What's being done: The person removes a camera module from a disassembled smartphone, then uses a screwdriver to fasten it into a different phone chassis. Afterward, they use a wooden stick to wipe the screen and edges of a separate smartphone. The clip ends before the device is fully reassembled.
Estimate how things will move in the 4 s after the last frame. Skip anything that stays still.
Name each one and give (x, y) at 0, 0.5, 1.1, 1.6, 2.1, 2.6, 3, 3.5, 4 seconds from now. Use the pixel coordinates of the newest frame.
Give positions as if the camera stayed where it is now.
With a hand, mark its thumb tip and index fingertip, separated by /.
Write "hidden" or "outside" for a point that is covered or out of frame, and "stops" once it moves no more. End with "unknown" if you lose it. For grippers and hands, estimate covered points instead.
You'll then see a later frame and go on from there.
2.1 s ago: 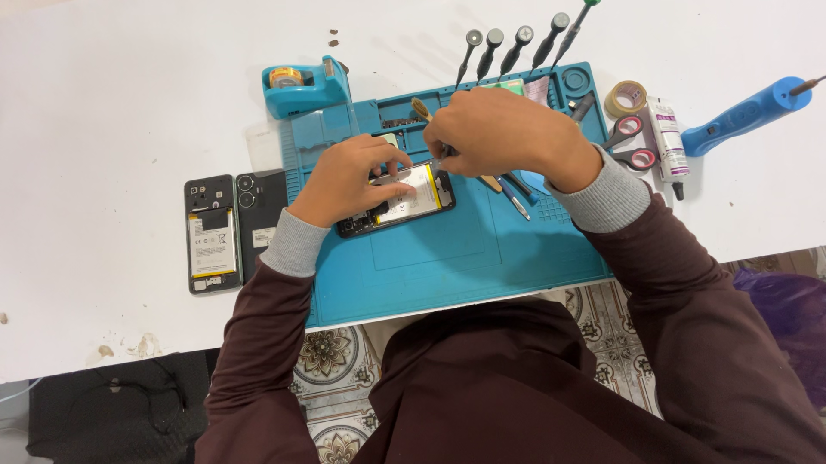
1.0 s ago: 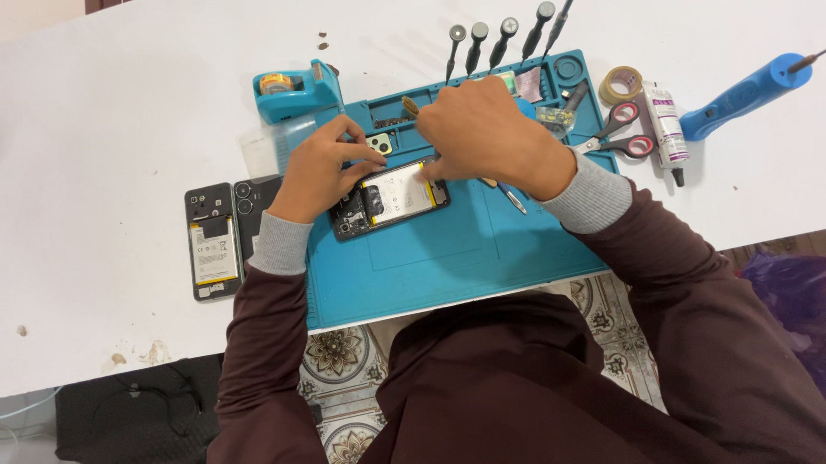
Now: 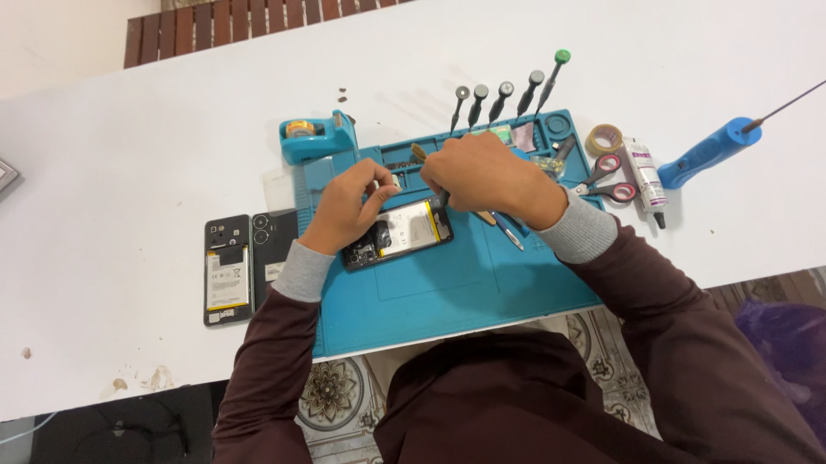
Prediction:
dark precision screwdriver: (441, 196) (428, 184) (407, 165) (405, 169) (405, 168) (404, 169) (405, 169) (441, 202) (443, 198)
left hand: (397, 187)/(385, 186) (396, 184)/(393, 189) (367, 159)/(375, 178) (368, 161)/(375, 181) stops
right hand: (460, 196)/(450, 188) (453, 199)/(461, 190) (400, 178)/(404, 163) (400, 180)/(403, 164) (400, 178)/(402, 162) (399, 181)/(402, 163) (399, 181)/(404, 164) (451, 224)/(448, 206) (454, 214)/(453, 199)

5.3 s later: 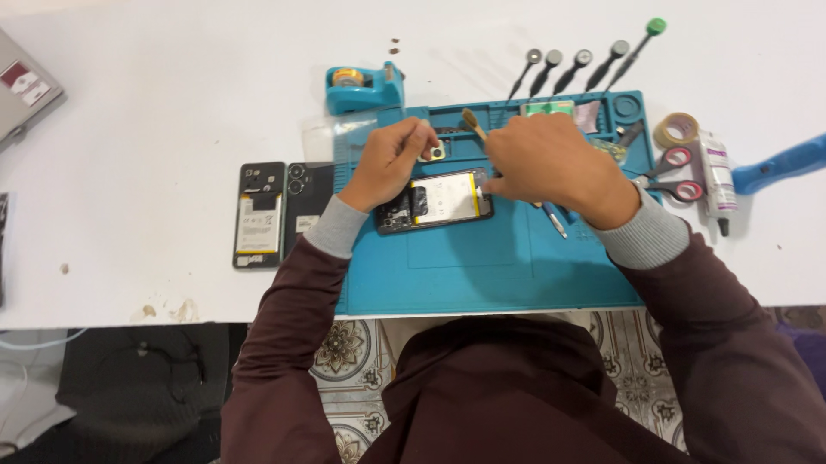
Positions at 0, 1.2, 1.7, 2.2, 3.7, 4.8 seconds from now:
left hand: (424, 128)/(433, 147) (423, 128)/(425, 145) (411, 90)/(420, 114) (449, 132)/(443, 151) (452, 137)/(446, 146) (452, 139)/(444, 149)
right hand: (495, 187)/(521, 173) (487, 186)/(483, 171) (484, 175)/(488, 171) (485, 177)/(495, 169) (481, 173)/(483, 170) (477, 181)/(479, 175)

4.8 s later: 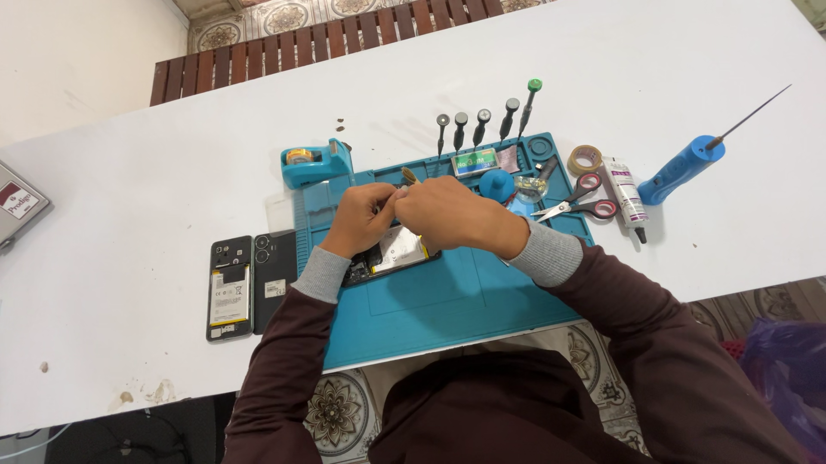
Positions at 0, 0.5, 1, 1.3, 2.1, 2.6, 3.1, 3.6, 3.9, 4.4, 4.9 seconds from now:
black smartphone with open back: (391, 255) (391, 255) (391, 255) (392, 248) (390, 248) (388, 235) (372, 225) (349, 201) (349, 197) (356, 197) (365, 188)
dark precision screwdriver: hidden hidden (419, 192) (473, 159) (505, 156) (501, 177) (490, 179) (474, 160) (472, 173) (481, 173) (481, 173)
wooden stick brush: (410, 178) (410, 178) (410, 178) (410, 178) (410, 178) (410, 178) (410, 178) (410, 178) (410, 178) (428, 208) (424, 186)
left hand: (404, 193)/(400, 203) (414, 212)/(415, 194) (425, 221)/(420, 209) (392, 284)/(363, 230) (384, 290)/(348, 240) (392, 222)/(379, 188) (396, 206)/(334, 183) (318, 168)/(329, 150) (328, 164)/(337, 144) (347, 168)/(352, 129) (326, 154)/(346, 125)
right hand: (434, 226)/(434, 221) (429, 196)/(434, 191) (423, 191)/(424, 182) (460, 167)/(468, 158) (490, 159)/(491, 146) (504, 176)/(504, 172) (496, 172)/(492, 169) (478, 148)/(475, 140) (480, 170)/(482, 159) (451, 220)/(458, 209) (453, 192)/(442, 177)

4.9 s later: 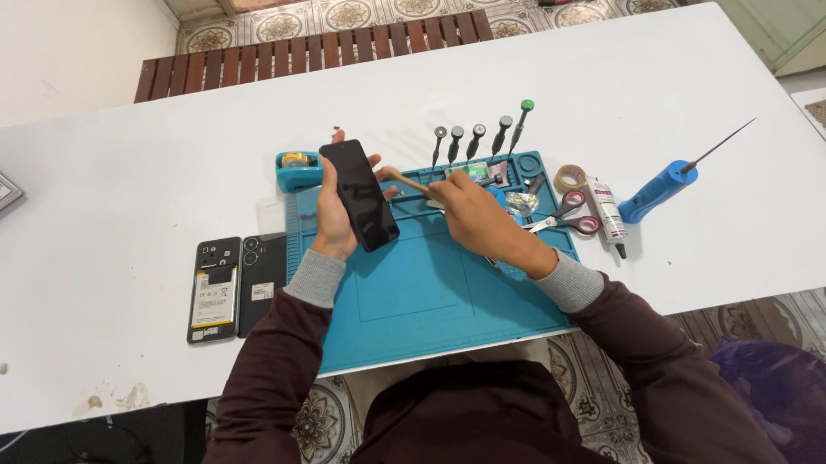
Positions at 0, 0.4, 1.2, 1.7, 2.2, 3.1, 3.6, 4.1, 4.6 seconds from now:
black smartphone with open back: (359, 195) (376, 210) (387, 222) (387, 225) (386, 223) stops
wooden stick brush: (427, 191) (414, 201) (410, 222) (419, 199) (409, 212) (399, 236) (397, 235) (405, 223) (406, 223)
left hand: (320, 160)/(341, 133) (349, 180)/(369, 148) (399, 205)/(403, 157) (405, 212)/(407, 169) (398, 215)/(404, 168) (366, 213)/(393, 166) (378, 210)/(391, 165) (396, 215)/(397, 168) (397, 210)/(394, 165)
right hand: (444, 204)/(433, 188) (427, 200)/(438, 208) (417, 223)/(432, 241) (427, 199)/(432, 223) (419, 211)/(428, 238) (404, 235)/(421, 255) (405, 236)/(415, 250) (411, 221)/(422, 239) (411, 222)/(424, 238)

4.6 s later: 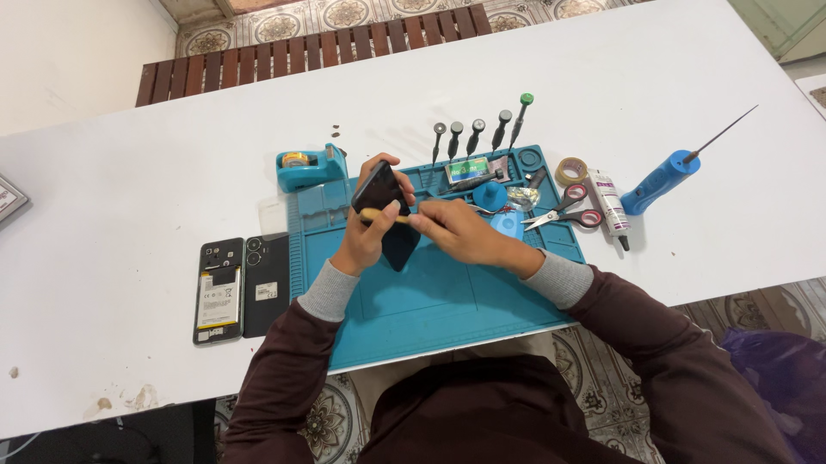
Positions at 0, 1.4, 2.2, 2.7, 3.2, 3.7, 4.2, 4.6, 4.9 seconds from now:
black smartphone with open back: (386, 215) (378, 213) (379, 214) (383, 213) (388, 204) (369, 198) (368, 204) stops
wooden stick brush: (408, 220) (402, 230) (414, 201) (419, 193) (423, 189) (415, 196) (398, 229) (411, 200) (400, 220)
left hand: (398, 208)/(394, 163) (379, 194)/(380, 157) (382, 195)/(376, 154) (388, 196)/(384, 150) (397, 185)/(389, 148) (315, 178)/(370, 149) (314, 184)/(369, 166) (316, 182)/(373, 164) (322, 182)/(378, 166)
right hand: (412, 219)/(427, 235) (404, 229)/(419, 247) (416, 200)/(424, 225) (423, 192)/(422, 211) (426, 192)/(435, 200) (422, 201)/(426, 210) (405, 235)/(416, 237) (413, 208)/(425, 216) (404, 230)/(413, 226)

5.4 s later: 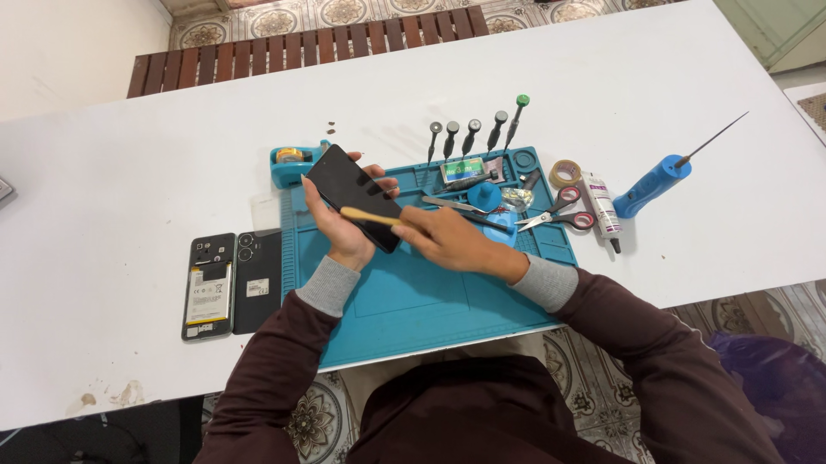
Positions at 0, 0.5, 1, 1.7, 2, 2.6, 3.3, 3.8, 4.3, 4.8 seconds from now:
black smartphone with open back: (356, 197) (354, 198) (358, 198) (347, 194) (346, 193) (343, 193) (333, 190) (331, 192) (327, 190) (324, 190)
wooden stick brush: (394, 223) (395, 216) (404, 201) (404, 197) (392, 227) (406, 203) (405, 202) (407, 202) (407, 202) (402, 212)
left hand: (300, 181)/(356, 158) (301, 186)/(355, 162) (303, 182)/(355, 160) (291, 180)/(348, 163) (286, 181)/(344, 160) (285, 179)/(342, 157) (271, 179)/(331, 156) (266, 179)/(325, 165) (262, 177)/(321, 163) (259, 177)/(317, 162)
right hand: (400, 231)/(412, 235) (401, 227)/(409, 233) (405, 211)/(418, 217) (408, 205)/(421, 220) (397, 230)/(414, 246) (408, 211)/(427, 231) (405, 211)/(424, 227) (407, 210)/(425, 226) (407, 210)/(426, 228) (404, 218)/(423, 233)

